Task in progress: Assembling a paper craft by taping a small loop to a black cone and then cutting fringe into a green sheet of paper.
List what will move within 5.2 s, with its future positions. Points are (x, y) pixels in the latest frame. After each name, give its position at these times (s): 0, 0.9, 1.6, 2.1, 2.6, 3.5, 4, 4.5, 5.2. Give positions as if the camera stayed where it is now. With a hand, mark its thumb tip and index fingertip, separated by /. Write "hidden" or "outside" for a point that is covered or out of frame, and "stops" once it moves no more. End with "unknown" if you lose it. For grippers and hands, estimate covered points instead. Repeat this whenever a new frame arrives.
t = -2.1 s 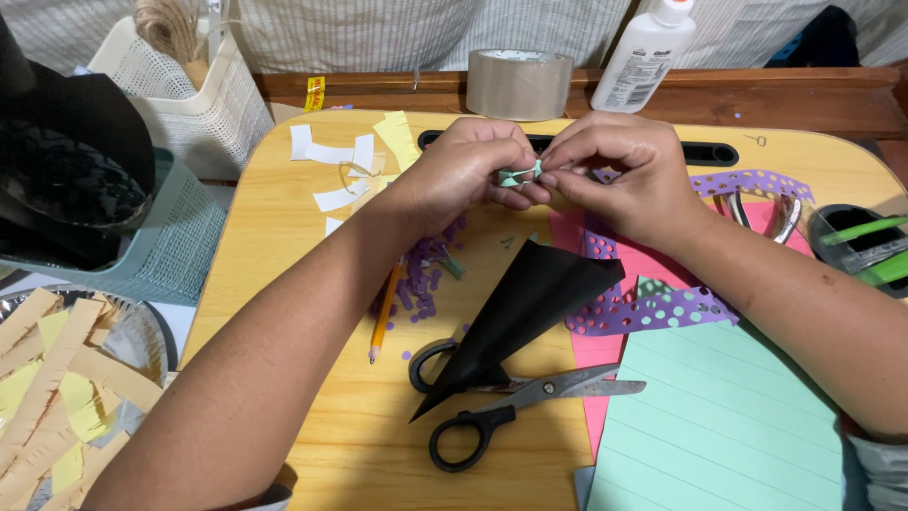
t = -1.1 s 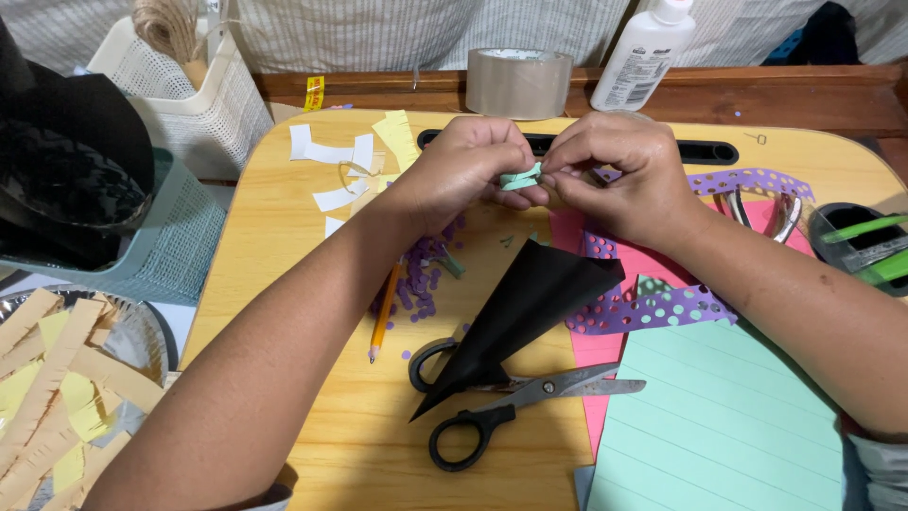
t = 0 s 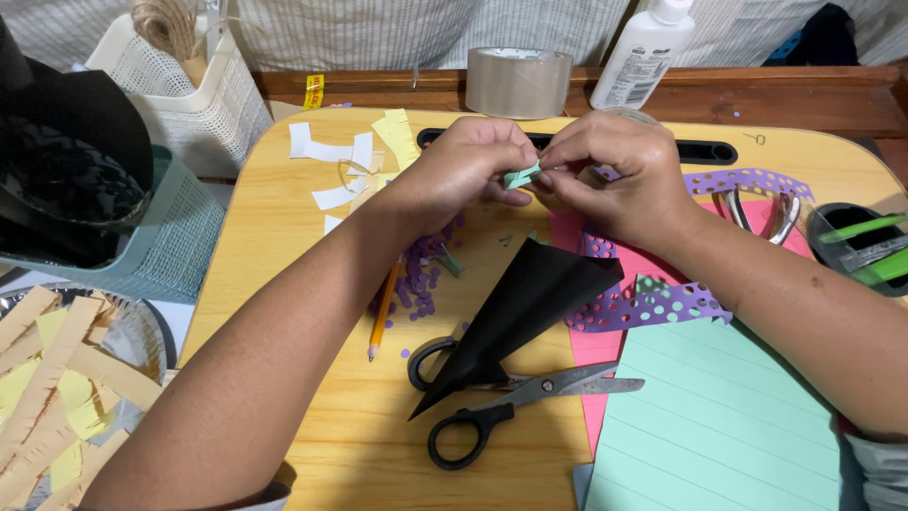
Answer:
small mint green paper loop: (522, 176) (534, 170) (527, 175) (541, 157) (556, 138) (576, 122) (585, 123) (582, 122) (577, 125)
left hand: (532, 157)/(537, 166) (535, 151)/(543, 162) (536, 157)/(544, 166) (538, 130)/(545, 147) (546, 125)/(554, 142) (567, 109)/(585, 93) (568, 104)/(580, 112) (569, 100)/(585, 96) (568, 100)/(582, 94)
right hand: (542, 167)/(540, 168) (555, 151)/(547, 156) (552, 156)/(548, 171) (564, 149)/(566, 150) (576, 137)/(583, 129) (582, 123)/(594, 105) (585, 120)/(591, 116) (585, 114)/(589, 107) (584, 114)/(587, 104)

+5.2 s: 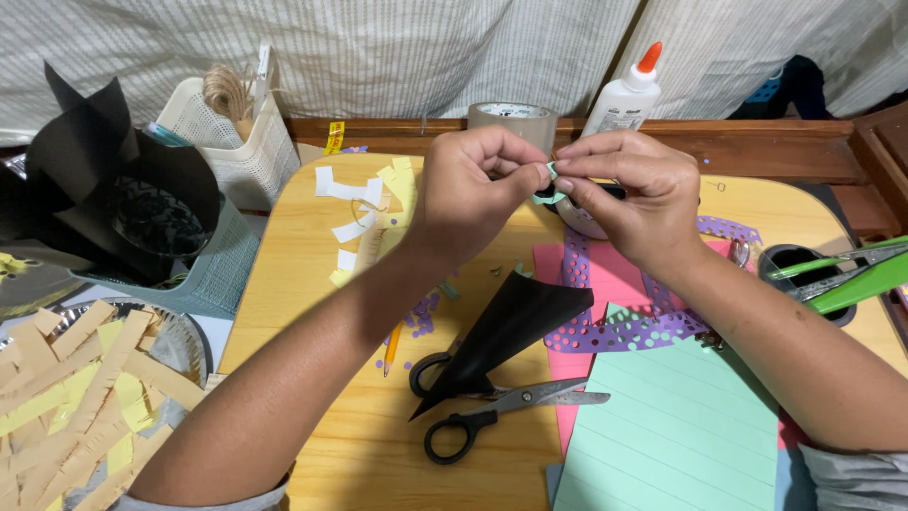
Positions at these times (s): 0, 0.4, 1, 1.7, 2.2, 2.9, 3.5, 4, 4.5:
small mint green paper loop: (549, 185) (553, 186) (555, 190) (554, 192) (556, 195) (563, 172) (621, 137) (607, 147) (609, 151)
left hand: (540, 167)/(552, 162) (543, 171)/(554, 164) (543, 182)/(555, 177) (538, 174)/(547, 155) (538, 177)/(555, 165) (549, 157)/(557, 166) (523, 154)/(541, 135) (528, 151)/(530, 168) (515, 126)/(514, 139)
right hand: (556, 175)/(556, 169) (560, 172)/(557, 173) (569, 169)/(563, 179) (563, 184)/(564, 173) (561, 194)/(555, 178) (572, 169)/(578, 163) (601, 138)/(590, 147) (593, 149)/(586, 159) (595, 160)/(600, 171)

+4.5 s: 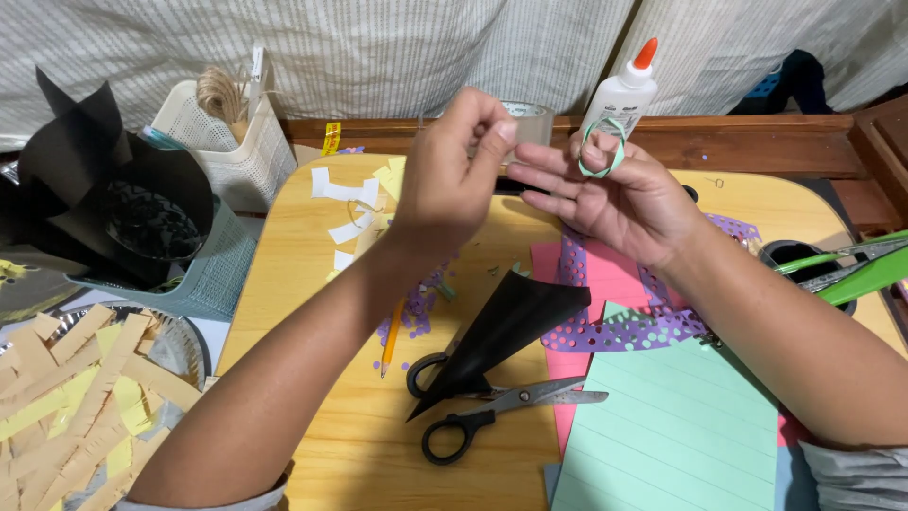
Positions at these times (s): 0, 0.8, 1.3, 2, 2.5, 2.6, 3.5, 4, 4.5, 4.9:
small mint green paper loop: (602, 148) (562, 180) (553, 184) (547, 176) (552, 189) (552, 184) (536, 158) (543, 172) (560, 160) (545, 161)
left hand: (506, 124)/(506, 137) (533, 154)/(530, 151) (514, 179)/(497, 54) (529, 164)/(534, 154) (543, 176)/(558, 161) (540, 171)/(556, 159) (532, 166)/(543, 139) (536, 178)/(546, 152) (544, 159)/(542, 125) (531, 169)/(526, 140)
right hand: (588, 157)/(593, 168) (562, 167)/(570, 154) (563, 167)/(564, 162) (568, 150)/(559, 137) (569, 176)/(556, 192) (571, 176)/(560, 187) (577, 143)/(543, 160) (561, 165)/(550, 175) (575, 153)/(569, 166) (578, 152)/(554, 160)

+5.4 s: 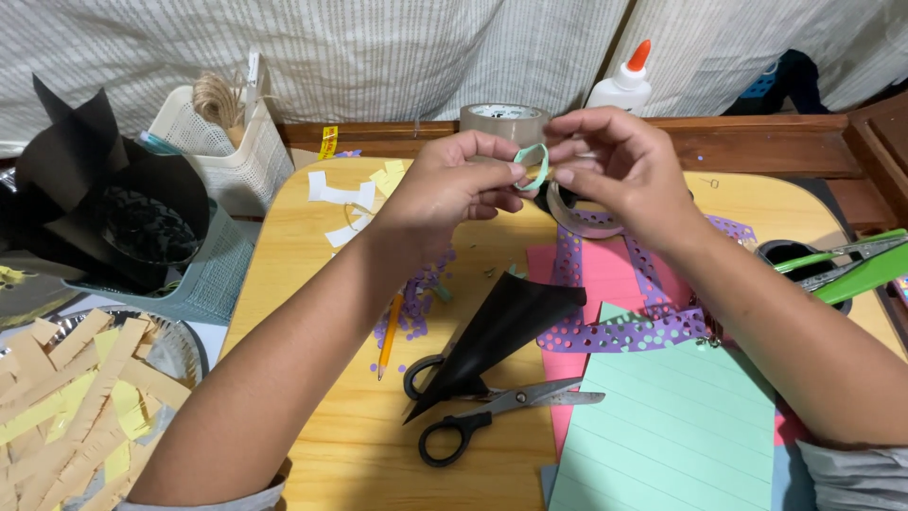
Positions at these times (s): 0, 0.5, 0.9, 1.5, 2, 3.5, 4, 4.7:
small mint green paper loop: (532, 166) (536, 196) (561, 160) (564, 158) (525, 207) (547, 158) stops
black paper cone: (498, 328) (498, 328) (498, 328) (486, 171) (466, 77) (542, 69) (553, 72) (536, 78)
left hand: (522, 170)/(521, 156) (521, 187)/(527, 175) (568, 324)/(539, 249) (503, 168)/(497, 96) (488, 67)/outside (539, 106)/(536, 104) (542, 121)/(519, 134) (523, 116)/(523, 95)
right hand: (555, 180)/(559, 124) (595, 127)/(510, 165) (620, 111)/(549, 126) (590, 154)/(556, 131) (542, 208)/(522, 177) (553, 176)/(530, 150) (555, 172)/(549, 117) (563, 164)/(549, 140)

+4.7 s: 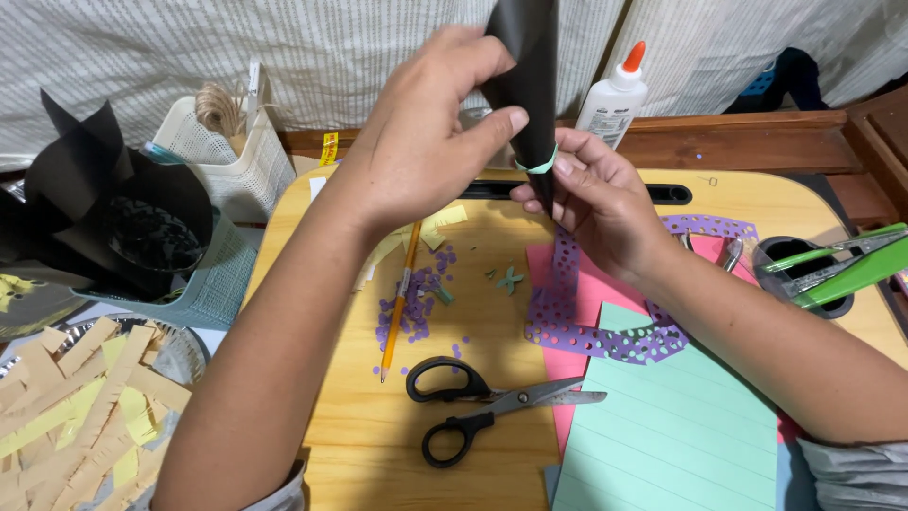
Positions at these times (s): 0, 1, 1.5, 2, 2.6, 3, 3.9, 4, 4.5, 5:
small mint green paper loop: (538, 162) (534, 178) (535, 178) (541, 169) (540, 169) (537, 169) (535, 172) (535, 173) (532, 179) (526, 170)
black paper cone: (528, 82) (526, 87) (534, 90) (521, 92) (520, 94) (516, 93) (522, 99) (523, 99) (519, 105) (511, 92)
left hand: (516, 119)/(515, 100) (524, 129)/(493, 130) (534, 139)/(503, 133) (518, 166)/(495, 151) (517, 160)/(483, 146) (512, 142)/(481, 147) (512, 124)/(499, 125) (512, 127)/(496, 130) (528, 148)/(482, 155) (521, 137)/(461, 143)
right hand: (558, 166)/(545, 143) (544, 197)/(530, 146) (544, 194)/(532, 152) (553, 184)/(547, 136) (554, 176)/(539, 141) (554, 177)/(529, 145) (554, 171)/(519, 159) (554, 171)/(518, 160) (548, 183)/(519, 155) (523, 210)/(505, 178)

